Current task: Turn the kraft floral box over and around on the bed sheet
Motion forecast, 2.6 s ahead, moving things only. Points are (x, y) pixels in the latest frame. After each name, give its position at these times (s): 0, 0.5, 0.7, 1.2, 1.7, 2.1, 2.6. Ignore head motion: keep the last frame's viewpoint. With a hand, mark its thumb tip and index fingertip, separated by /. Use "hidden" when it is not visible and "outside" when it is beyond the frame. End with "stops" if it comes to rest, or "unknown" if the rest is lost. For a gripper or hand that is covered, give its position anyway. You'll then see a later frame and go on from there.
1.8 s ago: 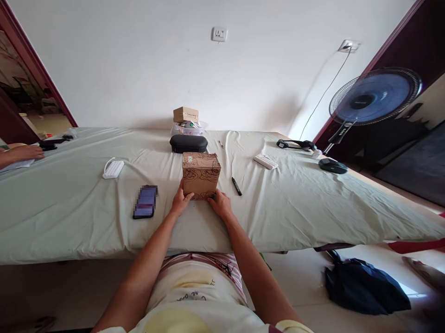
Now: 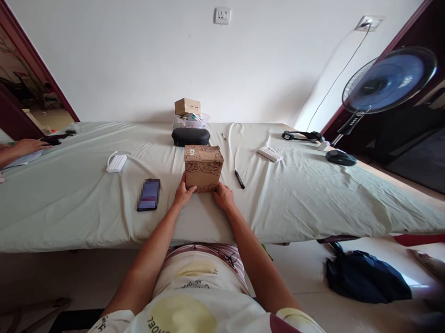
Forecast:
right hand: (215, 192)/(214, 182) (216, 193)/(214, 183) (217, 193)/(214, 184) (216, 193)/(214, 184) (223, 179)/(233, 166) (190, 166)/(192, 147) (190, 165)/(190, 154)

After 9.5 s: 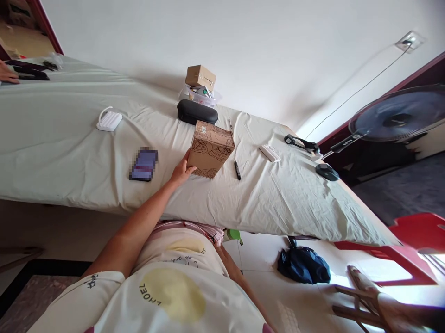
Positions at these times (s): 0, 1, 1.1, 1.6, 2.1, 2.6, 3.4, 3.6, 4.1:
right hand: (215, 240)/(207, 235) (229, 148)/(227, 137) (229, 147)/(227, 137) (225, 154)/(231, 140) (207, 176)/(216, 158) (209, 176)/(217, 156) (208, 176)/(215, 159) (208, 176)/(214, 160) (208, 176)/(214, 162)

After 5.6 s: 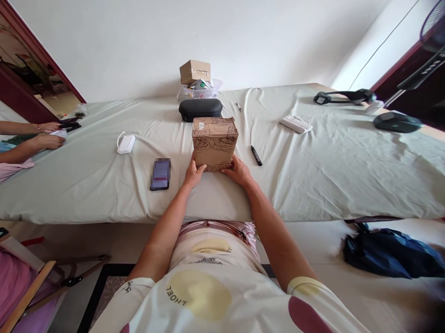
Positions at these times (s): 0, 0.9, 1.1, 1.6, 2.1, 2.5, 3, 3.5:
kraft floral box: (214, 144) (205, 141) (210, 142) (214, 143) (220, 150) stops
left hand: (204, 164)/(198, 151) (205, 161)/(199, 155) (207, 164)/(203, 156) (210, 166)/(204, 158) (193, 158)/(190, 146) (200, 159)/(194, 153) (198, 157)/(188, 142) (202, 152)/(199, 140)
right hand: (222, 170)/(226, 152) (227, 159)/(230, 147) (226, 160)/(235, 142) (233, 158)/(240, 144) (241, 158)/(249, 143) (238, 157)/(242, 144) (241, 156)/(243, 145) (244, 153)/(246, 141)

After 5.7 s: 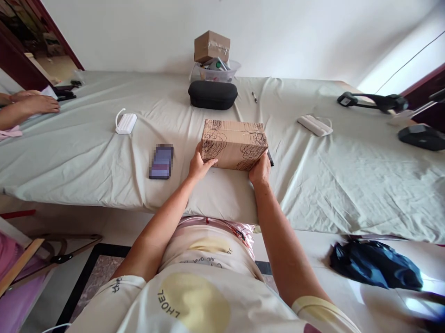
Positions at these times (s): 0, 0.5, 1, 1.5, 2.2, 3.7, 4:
right hand: (267, 149)/(255, 146) (256, 151)/(255, 152) stops

